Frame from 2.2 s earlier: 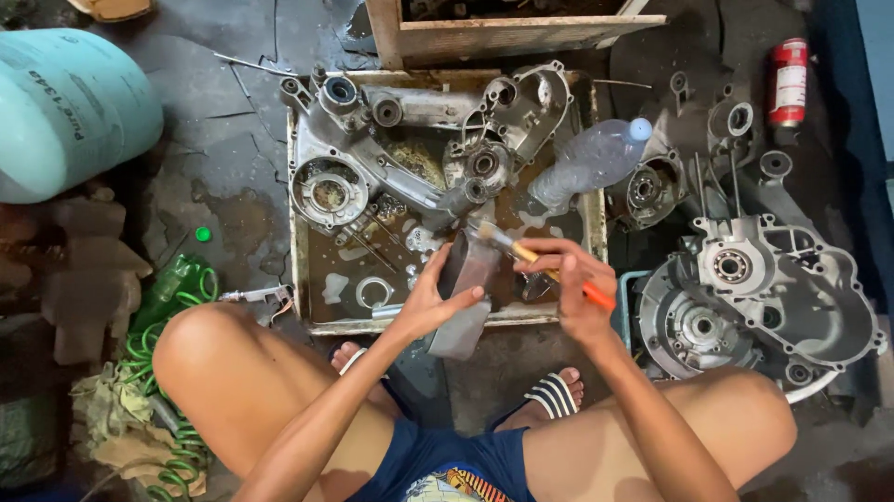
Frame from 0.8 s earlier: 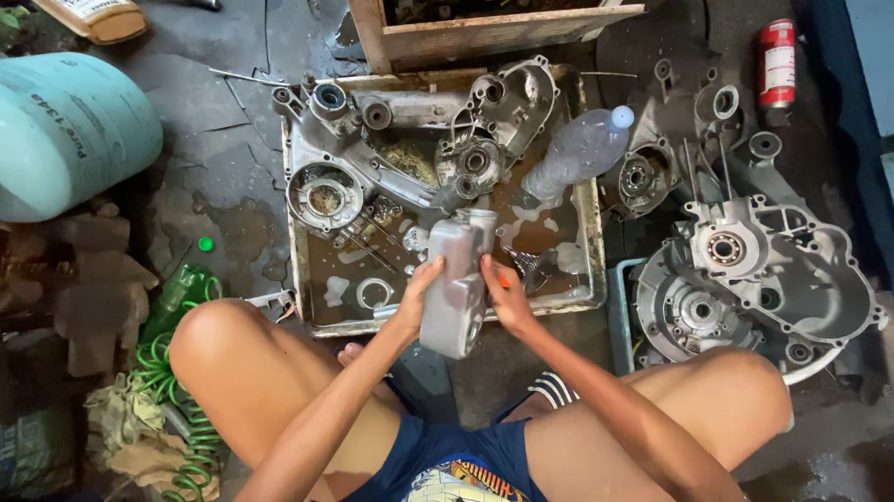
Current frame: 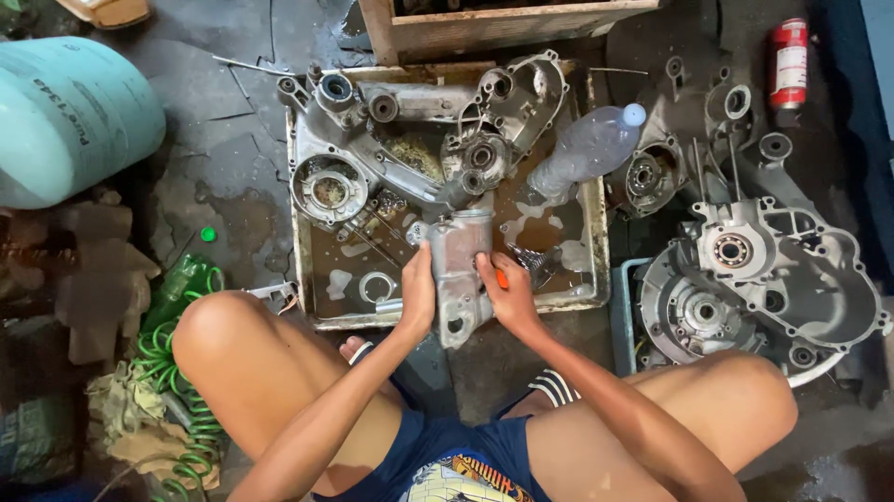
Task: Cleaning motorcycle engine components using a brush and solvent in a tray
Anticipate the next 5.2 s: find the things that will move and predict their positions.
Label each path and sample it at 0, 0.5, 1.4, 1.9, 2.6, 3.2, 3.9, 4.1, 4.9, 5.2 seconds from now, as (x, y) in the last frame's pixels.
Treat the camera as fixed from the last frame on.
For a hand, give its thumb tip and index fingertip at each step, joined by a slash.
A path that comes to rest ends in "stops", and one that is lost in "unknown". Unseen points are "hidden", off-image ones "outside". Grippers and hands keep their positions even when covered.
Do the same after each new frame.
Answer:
orange-handled brush: (501, 278) (544, 234) (492, 261) (505, 295) (488, 284) (491, 282) (502, 298) (485, 296) (485, 281) (486, 269)
left hand: (428, 241)/(449, 251) (413, 238)/(424, 263) (415, 239)/(432, 262) (425, 246)/(432, 266) (478, 253)/(456, 254) (466, 266)/(447, 247) (447, 300)/(427, 277) (446, 298)/(429, 274) (458, 293)/(429, 266) (460, 290)/(435, 266)
right hand: (480, 258)/(473, 267) (560, 231)/(524, 227) (499, 251)/(476, 242) (489, 289)/(482, 271) (478, 277)/(491, 268) (481, 279)/(484, 269) (498, 290)/(494, 301) (482, 291)/(477, 292) (473, 271)/(469, 262) (476, 256)/(473, 251)

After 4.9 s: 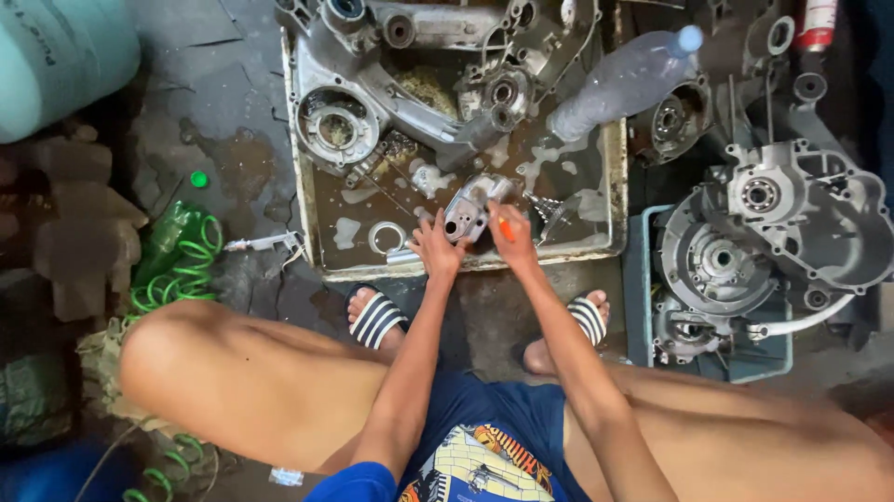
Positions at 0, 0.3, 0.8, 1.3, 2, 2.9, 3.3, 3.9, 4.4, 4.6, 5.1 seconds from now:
orange-handled brush: (503, 224) (504, 212) (502, 216) (499, 232) (520, 227) (520, 188) (518, 208) (531, 198) (523, 203) (525, 192) (529, 224)
right hand: (491, 213)/(487, 205) (494, 197)/(490, 193) (486, 204)/(483, 206) (489, 228)/(484, 220) (508, 220)/(503, 224) (504, 177)/(506, 196) (503, 199)/(500, 205) (515, 187)/(511, 194) (511, 195)/(507, 195) (511, 180)/(506, 183) (520, 210)/(515, 205)

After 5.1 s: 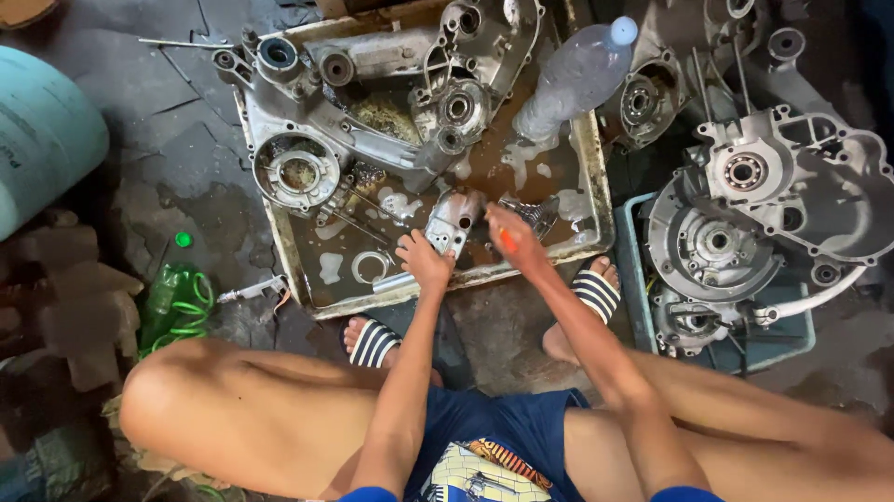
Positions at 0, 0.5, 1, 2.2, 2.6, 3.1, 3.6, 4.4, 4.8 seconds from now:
orange-handled brush: (503, 236) (500, 245) (506, 247) (503, 234) (492, 247) (491, 263) (496, 252) (497, 235) (503, 238)
right hand: (491, 224)/(486, 218) (487, 241)/(485, 232) (500, 238)/(501, 252) (499, 221)/(492, 236) (486, 242)/(487, 253) (481, 252)/(482, 270) (487, 240)/(477, 257) (494, 218)/(476, 228) (499, 220)/(482, 227)

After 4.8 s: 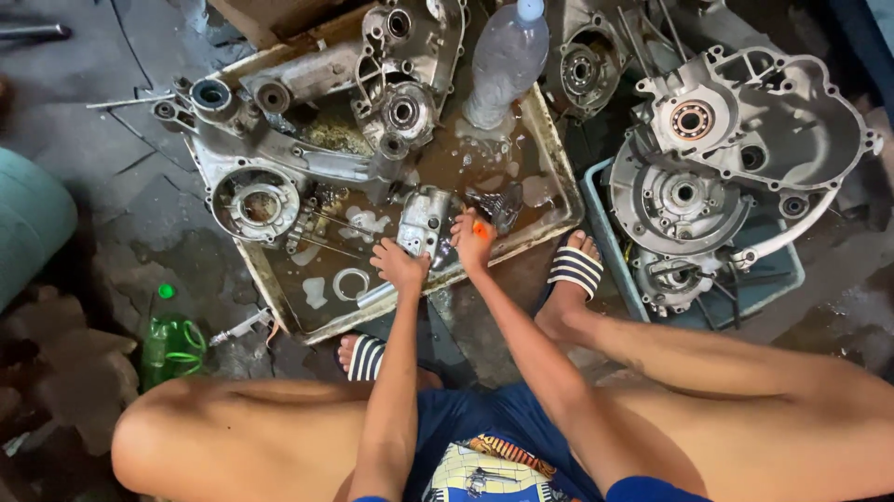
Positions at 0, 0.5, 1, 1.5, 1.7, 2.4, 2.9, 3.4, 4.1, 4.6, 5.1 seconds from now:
silver metal engine cover: (423, 223) (423, 223) (421, 223) (419, 224) (420, 225) (415, 236) (413, 243) (414, 231) (419, 233) (421, 224) (419, 225)
orange-handled brush: (476, 227) (484, 231) (475, 244) (478, 251) (471, 253) (435, 217) (387, 212) (445, 221) (463, 257) (445, 241) (427, 251)
left hand: (427, 256)/(392, 246) (426, 256)/(390, 246) (425, 256)/(390, 246) (424, 255)/(388, 246) (425, 255)/(386, 246) (430, 259)/(392, 252) (436, 261)/(398, 257) (431, 261)/(395, 259) (421, 275)/(391, 264) (410, 268)/(397, 264) (413, 269)/(400, 269)
right hand: (468, 211)/(454, 221) (477, 215)/(457, 226) (466, 229)/(448, 242) (469, 238)/(457, 252) (459, 243)/(449, 257) (421, 223)/(436, 233) (382, 218)/(401, 220) (432, 218)/(446, 231) (463, 259)/(474, 261) (430, 238)/(437, 245) (410, 252)/(422, 254)

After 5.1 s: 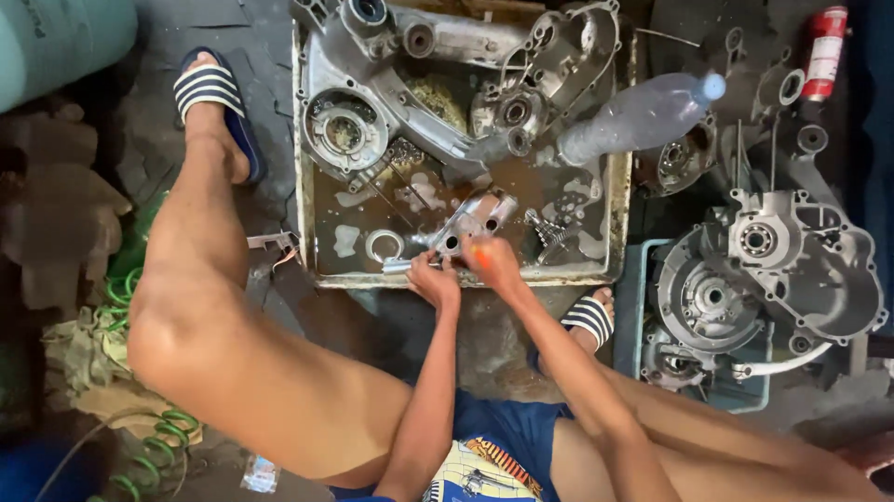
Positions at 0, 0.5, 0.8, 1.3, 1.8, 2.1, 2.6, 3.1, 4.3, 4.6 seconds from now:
orange-handled brush: (478, 252) (481, 264) (482, 270) (496, 281) (518, 289) (515, 273) (513, 260) (498, 284) (498, 281) (508, 290)
right hand: (462, 246)/(470, 252) (472, 257)/(474, 262) (476, 265)/(480, 272) (490, 272)/(497, 279) (516, 277)/(517, 290) (505, 257)/(495, 272) (507, 249)/(492, 258) (500, 273)/(488, 283) (490, 280)/(493, 284) (508, 274)/(505, 290)

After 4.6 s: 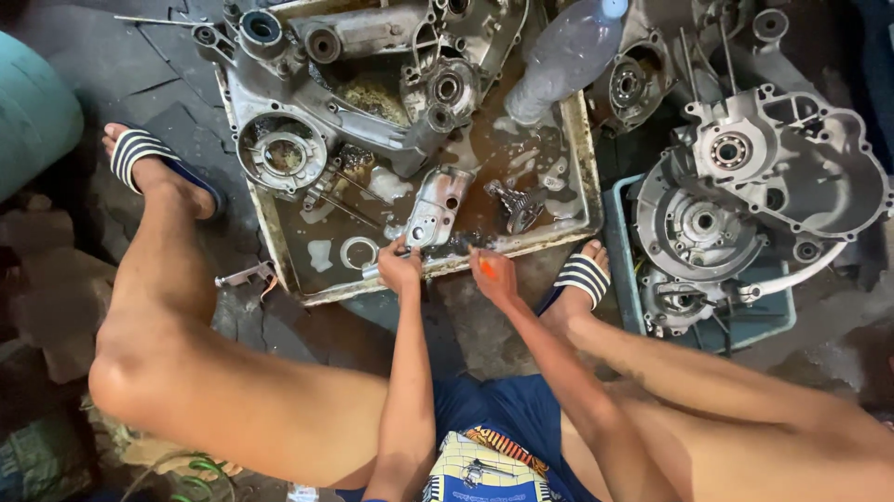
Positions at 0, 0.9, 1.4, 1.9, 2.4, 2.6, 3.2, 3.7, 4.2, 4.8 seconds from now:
silver metal engine cover: (436, 208) (437, 211) (439, 209) (443, 209) (441, 207) (441, 208) (440, 208) (445, 198) (422, 204) (445, 230)
orange-handled brush: (483, 265) (450, 196) (464, 217) (478, 247) (465, 254) (471, 253) (464, 259) (487, 255) (481, 266) (497, 262)
left hand: (417, 252)/(407, 241) (420, 252)/(409, 240) (421, 252)/(410, 240) (419, 253)/(409, 241) (418, 252)/(408, 240) (418, 252)/(408, 239) (419, 251)/(407, 239) (442, 217)/(443, 204) (474, 173)/(468, 174) (460, 183)/(447, 181)
right hand: (478, 249)/(481, 265) (432, 198)/(452, 211) (449, 212)/(453, 217) (467, 240)/(470, 247) (458, 244)/(456, 260) (456, 247)/(461, 263) (456, 258)/(460, 260) (480, 248)/(482, 255) (472, 263)/(478, 267) (489, 251)/(489, 263)

